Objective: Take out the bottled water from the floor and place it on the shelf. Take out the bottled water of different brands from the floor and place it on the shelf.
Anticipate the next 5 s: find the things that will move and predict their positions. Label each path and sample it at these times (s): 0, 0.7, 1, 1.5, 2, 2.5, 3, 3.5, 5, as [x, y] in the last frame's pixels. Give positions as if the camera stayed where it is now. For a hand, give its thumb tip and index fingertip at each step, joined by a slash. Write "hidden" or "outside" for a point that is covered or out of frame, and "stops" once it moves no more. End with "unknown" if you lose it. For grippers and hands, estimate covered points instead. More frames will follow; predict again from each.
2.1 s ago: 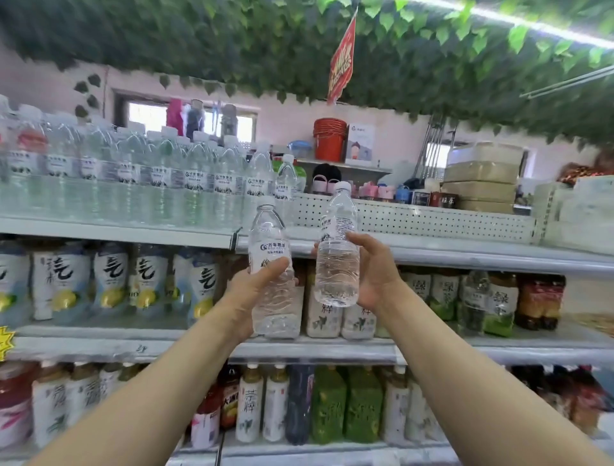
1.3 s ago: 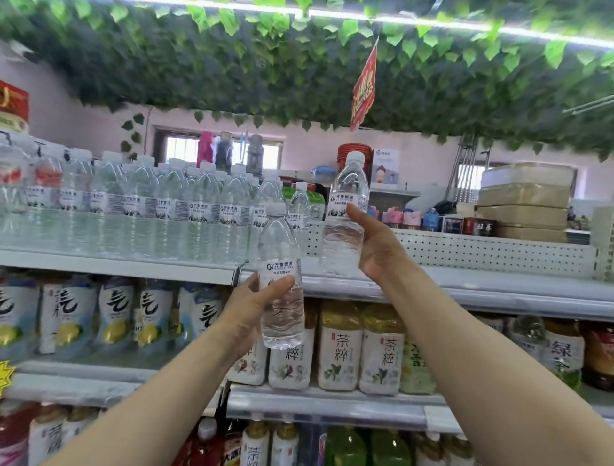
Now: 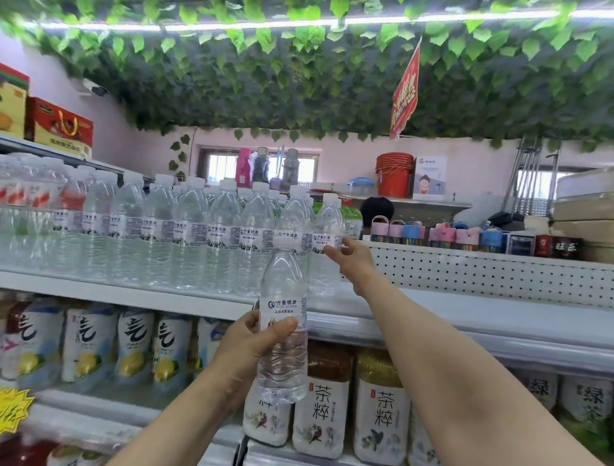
clear white-capped water bottle: [283, 317] [323, 279] [342, 241] [326, 244] [323, 246] [321, 246] [325, 241] stops
left hand: [298, 331]/[291, 316] [334, 284]/[330, 278] [311, 259]/[276, 239] [299, 279]/[246, 248] [298, 280]/[247, 250] [292, 281]/[245, 252] [325, 292]/[294, 274] outside/[536, 465] unknown
right hand: [324, 243]/[341, 238] [327, 251]/[326, 226] [338, 219]/[349, 199] [320, 234]/[336, 216] [314, 231]/[332, 213] [317, 241]/[337, 236] [396, 302]/[418, 279] outside unknown

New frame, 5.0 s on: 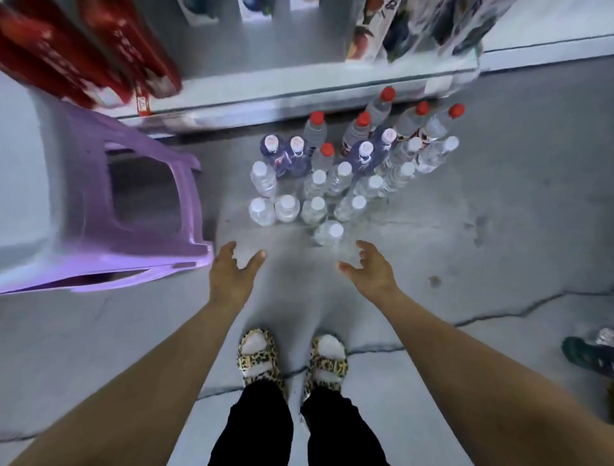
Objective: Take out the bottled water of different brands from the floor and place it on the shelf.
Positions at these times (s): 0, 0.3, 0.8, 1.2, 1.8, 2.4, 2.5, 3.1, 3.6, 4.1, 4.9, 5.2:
clear white-capped water bottle: [327, 233] [327, 233] [329, 235] [343, 277] hidden hidden hidden hidden hidden hidden hidden hidden
clear white-capped water bottle: [262, 211] [262, 211] [259, 216] [254, 271] hidden hidden hidden hidden hidden hidden hidden hidden
left hand: [265, 251]/[235, 242] [272, 235]/[241, 213] [272, 228]/[253, 211] [255, 258]/[258, 250] unknown
right hand: [334, 264]/[356, 246] [318, 254]/[341, 232] [321, 248]/[336, 230] [344, 282]/[347, 266] unknown

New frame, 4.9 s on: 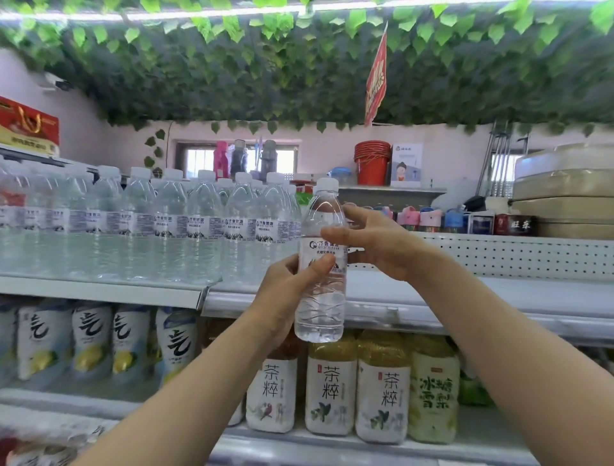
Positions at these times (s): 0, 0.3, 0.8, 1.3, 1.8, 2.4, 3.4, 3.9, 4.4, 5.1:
clear white-capped water bottle: [322, 260] [348, 221] [336, 233] [322, 233] [314, 233] [314, 232] [311, 226] stops
left hand: [339, 262]/[331, 260] [296, 245]/[250, 225] [283, 257]/[222, 236] [281, 260]/[222, 239] [279, 258]/[221, 240] [278, 257]/[221, 242] [552, 419]/[475, 365] outside outside outside
right hand: [323, 235]/[316, 215] [340, 199]/[343, 180] [321, 216]/[334, 203] [302, 216]/[318, 204] [291, 216]/[314, 201] [306, 229]/[321, 231] [605, 422]/[595, 363] outside outside outside

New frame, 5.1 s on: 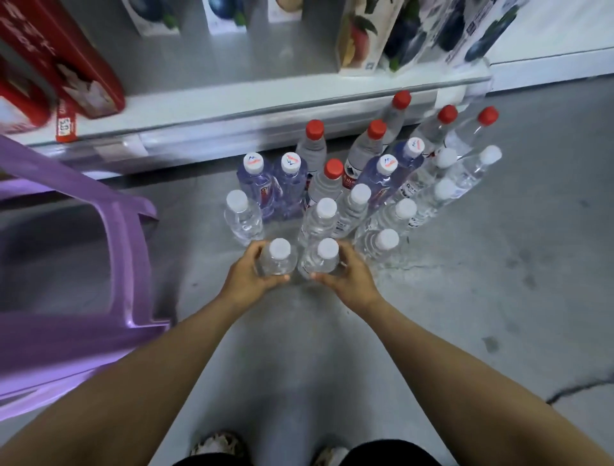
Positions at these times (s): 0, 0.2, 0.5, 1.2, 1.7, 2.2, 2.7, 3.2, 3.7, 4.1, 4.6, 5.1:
clear white-capped water bottle: [319, 258] [334, 283] [460, 344] hidden hidden hidden hidden hidden hidden hidden hidden hidden
clear white-capped water bottle: [276, 258] [269, 290] [235, 404] hidden hidden hidden hidden hidden hidden hidden hidden hidden
left hand: [289, 283]/[273, 251] [283, 304]/[264, 280] [275, 337]/[264, 313] unknown
right hand: [311, 282]/[325, 249] [329, 300]/[341, 276] [439, 323]/[413, 294] unknown

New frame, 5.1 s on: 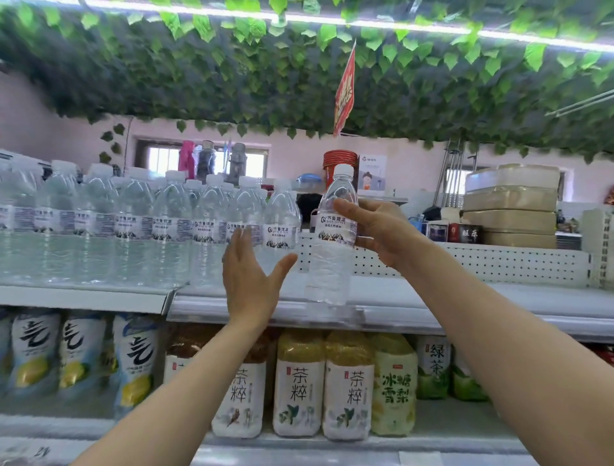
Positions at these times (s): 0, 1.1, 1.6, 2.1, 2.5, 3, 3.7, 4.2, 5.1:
clear white-capped water bottle: [335, 235] [313, 238] [312, 233] stops
left hand: [295, 252]/[248, 226] [292, 257]/[233, 228] [289, 255]/[231, 230] [366, 270]/[318, 233] [497, 383]/[434, 346] outside outside outside outside
right hand: [335, 205]/[333, 206] [306, 223]/[314, 219] [320, 230]/[336, 214] [413, 273]/[424, 241] [545, 392]/[530, 346] outside outside outside outside

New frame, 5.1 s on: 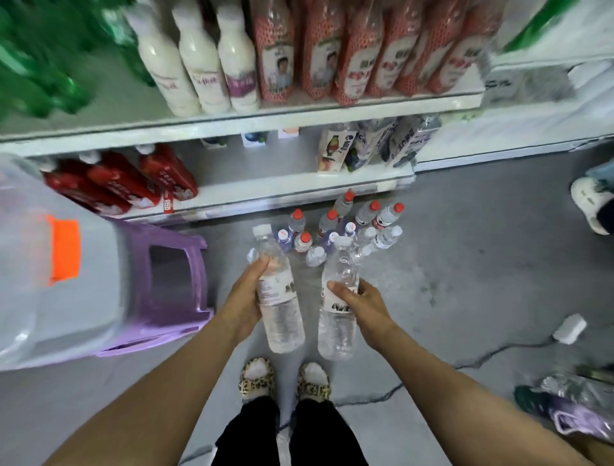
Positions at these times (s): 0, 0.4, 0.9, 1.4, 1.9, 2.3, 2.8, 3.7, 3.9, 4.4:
right hand: [329, 283]/[333, 281] outside/[316, 63] unknown

